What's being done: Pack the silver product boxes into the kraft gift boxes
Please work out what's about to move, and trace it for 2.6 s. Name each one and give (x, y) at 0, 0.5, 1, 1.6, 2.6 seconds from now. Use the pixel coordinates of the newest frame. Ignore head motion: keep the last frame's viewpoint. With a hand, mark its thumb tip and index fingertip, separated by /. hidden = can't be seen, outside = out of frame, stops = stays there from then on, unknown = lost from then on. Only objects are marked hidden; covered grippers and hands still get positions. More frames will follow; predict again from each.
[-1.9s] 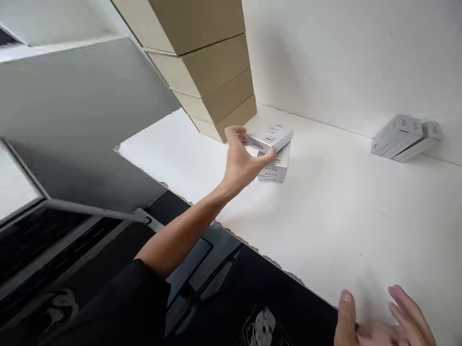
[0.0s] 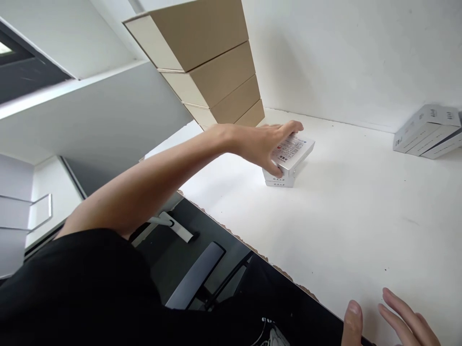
silver product box: (292, 152) (286, 150) (287, 137) (285, 140) (285, 149)
silver product box: (283, 172) (283, 172) (284, 155) (282, 160) (282, 170)
left hand: (279, 179)/(301, 137) (273, 177)/(286, 146) (280, 158)/(295, 133) (280, 162)/(295, 132) (273, 182)/(291, 135)
right hand: (354, 307)/(372, 324) (355, 289)/(371, 309) (354, 289)/(368, 308) (353, 289)/(366, 306) (352, 288)/(365, 304)

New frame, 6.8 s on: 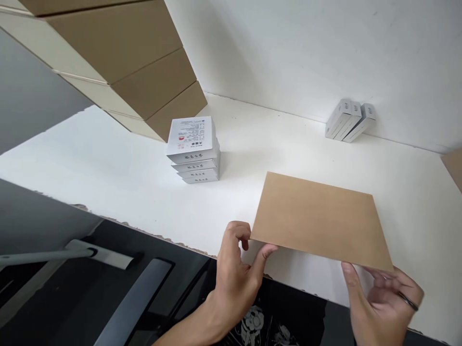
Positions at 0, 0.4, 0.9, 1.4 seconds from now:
kraft gift box with hinged lid: (321, 221) (335, 235) (333, 227) (335, 208)
left hand: (267, 238)/(253, 244) (276, 244)/(259, 253) (282, 261)/(269, 267) (299, 186)/(295, 168)
right hand: (344, 262)/(374, 266) (351, 274)/(375, 286) (349, 262)/(386, 257) unknown

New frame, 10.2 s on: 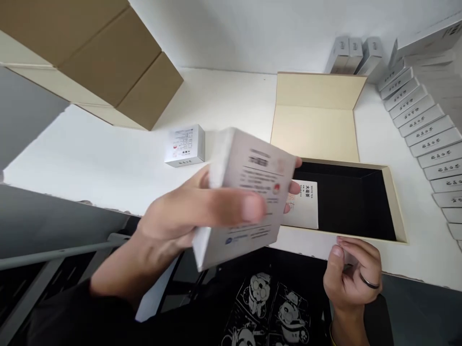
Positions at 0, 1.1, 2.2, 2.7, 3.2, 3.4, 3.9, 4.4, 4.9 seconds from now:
silver product box: hidden (349, 205) (353, 214) hidden hidden hidden hidden hidden hidden
silver product box: (185, 146) (185, 146) (107, 120) (376, 213) (371, 213) (362, 209) stops
right hand: (332, 245)/(340, 248) (336, 242)/(338, 243) (334, 239)/(338, 245) (333, 238)/(334, 242) stops

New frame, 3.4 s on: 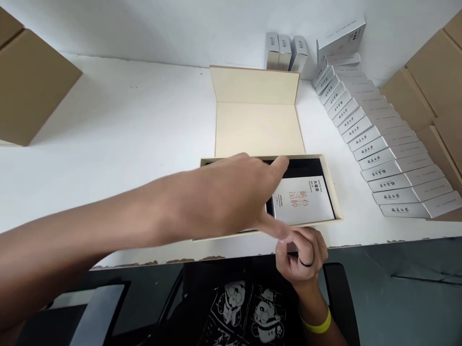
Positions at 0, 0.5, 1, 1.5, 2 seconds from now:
left hand: (291, 232)/(278, 184) (255, 255)/(269, 192) (251, 251)/(261, 210) (291, 236)/(280, 175) (283, 243)/(274, 176)

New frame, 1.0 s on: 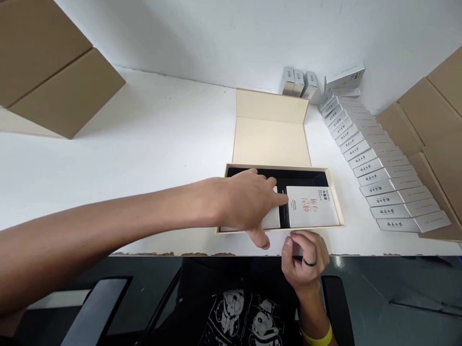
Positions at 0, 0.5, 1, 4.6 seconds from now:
left hand: (262, 247)/(272, 212) (300, 235)/(290, 183) (296, 237)/(286, 183) unknown

